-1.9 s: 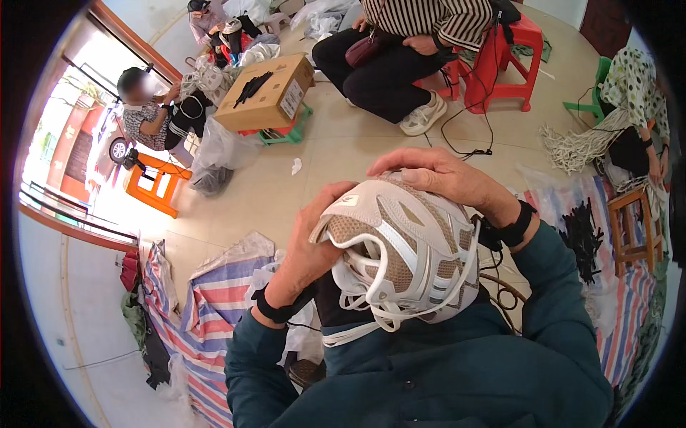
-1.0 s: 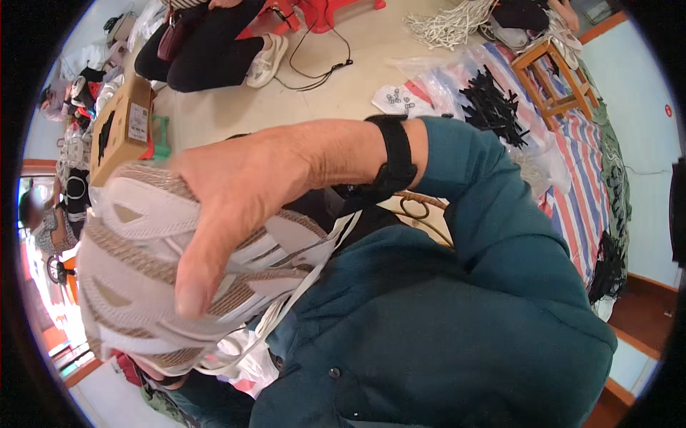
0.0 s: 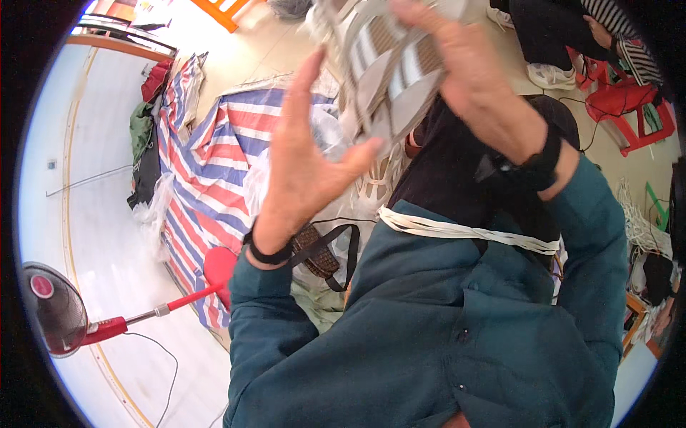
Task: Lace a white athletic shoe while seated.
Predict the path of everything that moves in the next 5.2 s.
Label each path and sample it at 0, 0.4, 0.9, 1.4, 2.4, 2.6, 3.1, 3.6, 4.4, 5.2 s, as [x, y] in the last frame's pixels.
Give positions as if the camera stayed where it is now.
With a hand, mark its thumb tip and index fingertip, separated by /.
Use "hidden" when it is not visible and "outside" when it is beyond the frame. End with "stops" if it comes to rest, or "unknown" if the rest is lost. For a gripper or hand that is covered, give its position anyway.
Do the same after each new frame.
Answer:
white and tan shoe upper: [388, 70] [352, 61] [330, 139] [264, 175] [259, 189] [264, 188] [283, 177] [307, 170] [302, 172] hidden
left hand: [366, 139]/[313, 59] [372, 144]/[337, 96] [306, 154]/[298, 127] [263, 193]/[256, 188] [259, 206]/[249, 204] [264, 205]/[252, 201] [278, 192]/[268, 189] [298, 185]/[288, 174] [305, 176]/[284, 168] [368, 138]/[366, 127]
right hand: [393, 9]/[391, 7] [361, 75]/[357, 68] [452, 107]/[437, 103] [576, 106]/[567, 98] [583, 105]/[574, 96] [583, 105]/[575, 96] [584, 107]/[576, 95] [584, 108]/[576, 98] [581, 106]/[573, 97] [552, 109]/[545, 104]

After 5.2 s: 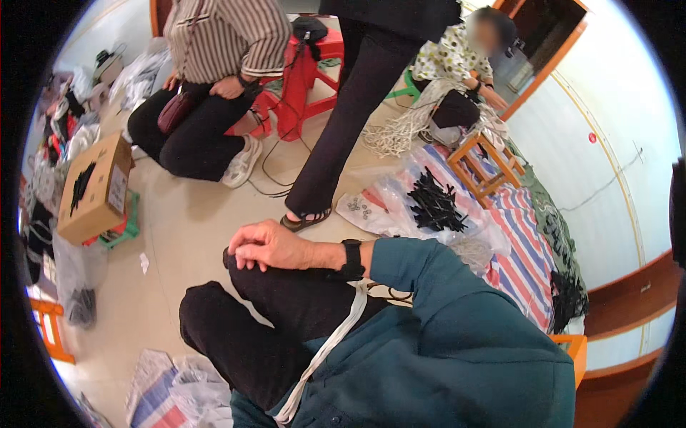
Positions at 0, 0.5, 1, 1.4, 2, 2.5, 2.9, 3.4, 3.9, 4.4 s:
white and tan shoe upper: hidden hidden hidden [195, 375] [163, 370] [121, 351] [167, 333] [250, 285] [256, 281] [269, 282]
left hand: [218, 365]/[208, 360] [211, 370]/[202, 369] [212, 364]/[203, 365] [201, 366]/[195, 367] [151, 378]/[149, 373] [99, 373]/[90, 357] [98, 335]/[97, 308] [211, 242]/[211, 247] [208, 240]/[194, 229] [234, 234]/[214, 224]
right hand: [239, 253]/[233, 255] [242, 252]/[236, 256] [242, 250]/[236, 253] [241, 249]/[233, 251] [251, 231]/[242, 234] [239, 255]/[233, 257] [246, 270]/[238, 286] [288, 273]/[284, 278] [298, 266]/[304, 276] [313, 274]/[324, 279]

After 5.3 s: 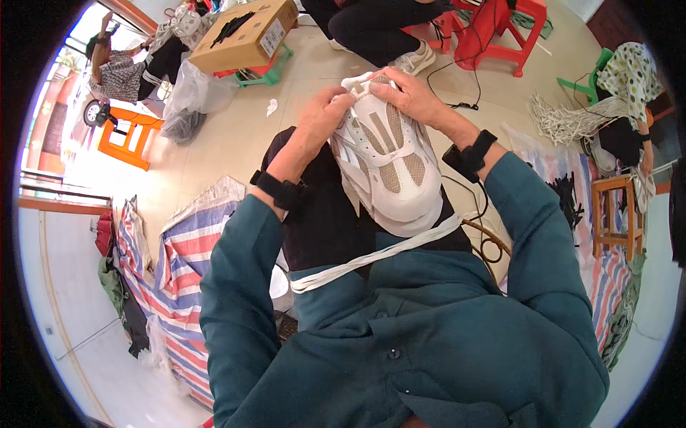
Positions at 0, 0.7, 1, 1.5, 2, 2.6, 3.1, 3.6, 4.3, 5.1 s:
white and tan shoe upper: [386, 153] [374, 164] [374, 162] [380, 165] [384, 163] [384, 165] [378, 159] stops
white flat shoelace: hidden hidden hidden hidden hidden hidden [384, 251] [392, 247] [406, 244] [303, 168]
left hand: [349, 99]/[345, 92] [326, 118]/[330, 103] [341, 109]/[339, 105] [363, 101]/[346, 96] [378, 153]/[386, 129] [372, 164]/[381, 135] [356, 267]/[359, 257] [375, 258]/[379, 247] [385, 252]/[394, 244] [113, 253]/[114, 242]
right hand: [371, 88]/[371, 84] [376, 99]/[373, 100] [372, 92]/[366, 96] [374, 100]/[371, 90] [389, 91]/[377, 91] [403, 116]/[395, 96] [429, 242]/[432, 235] [424, 244]/[427, 239] [429, 238]/[425, 230] [506, 131]/[502, 124]

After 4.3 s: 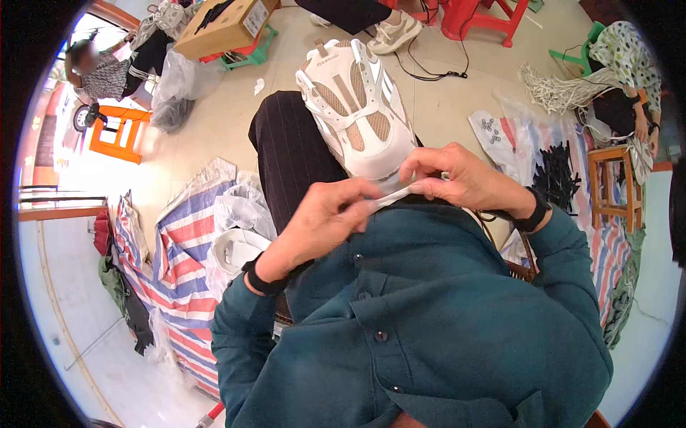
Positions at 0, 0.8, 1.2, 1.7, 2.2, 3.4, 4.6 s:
white flat shoelace: [391, 198] [278, 121] [297, 116] [273, 139] [335, 140] [369, 119] [364, 121]
left hand: [370, 207]/[380, 200] [103, 234]/[104, 224] [96, 252]/[97, 245] [78, 273]/[77, 262] [301, 162]/[301, 134] [375, 178]/[371, 134] [379, 178]/[373, 137]
right hand: [415, 191]/[411, 182] [491, 85]/[486, 78] [495, 72]/[494, 72] [489, 72]/[482, 68] [404, 123]/[395, 115] [377, 111]/[376, 104] [374, 116]/[363, 109]

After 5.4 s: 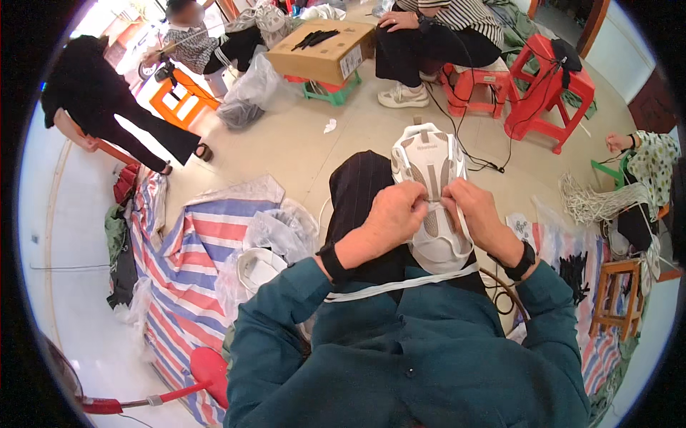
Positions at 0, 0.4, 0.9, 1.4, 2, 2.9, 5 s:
white and tan shoe upper: [260, 270] [260, 270] [260, 270] [260, 270] [260, 270] [260, 270] [272, 278]
white flat shoelace: [437, 203] [435, 196] [412, 201] [388, 209] [379, 229] [406, 250] [468, 184]
left hand: [422, 203]/[421, 196] [423, 203]/[419, 197] [352, 210]/[346, 208] [309, 242]/[299, 242] [287, 284]/[280, 284] [371, 225]/[375, 214] [277, 288]/[273, 287]
right hand: [444, 203]/[447, 196] [438, 206]/[444, 203] [423, 197]/[425, 198] [418, 207]/[424, 206] [451, 207]/[455, 206] [433, 263]/[436, 253] [547, 200]/[546, 204]

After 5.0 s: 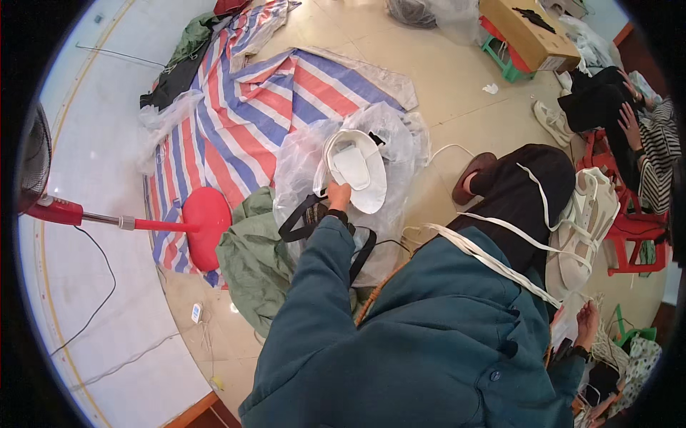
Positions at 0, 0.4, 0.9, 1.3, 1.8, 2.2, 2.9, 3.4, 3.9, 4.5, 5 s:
white and tan shoe upper: [355, 171] [346, 190] [374, 200] [368, 182] [353, 175] [358, 180] [525, 257] [525, 257] [525, 257] [525, 257] hidden
white and tan shoe upper: [581, 230] [581, 230] [581, 230] [581, 230] [581, 230] [581, 230] [581, 230] [581, 230] [565, 227] [554, 224] [557, 226]
white flat shoelace: [557, 233] [560, 238] [548, 244] [536, 212] [523, 209] [549, 226] [580, 247] [570, 234] [574, 234] [550, 220] [566, 234]
left hand: [345, 183]/[338, 179] [334, 207]/[330, 194] [354, 212]/[350, 211] [379, 181]/[376, 182] [332, 199]/[334, 185] [328, 171]/[320, 158] [556, 220]/[562, 209] [557, 219]/[550, 218] [535, 203]/[529, 207] [461, 158]/[466, 149] [547, 229]/[557, 219]
right hand: [593, 300]/[589, 301] [582, 294]/[580, 297] [574, 293]/[572, 299] [561, 288]/[557, 289] [550, 303]/[549, 299] [588, 274]/[586, 270] [596, 266]/[594, 264] [602, 277]/[603, 272] [582, 257]/[587, 256] [598, 277]/[608, 269] [571, 262]/[572, 256]

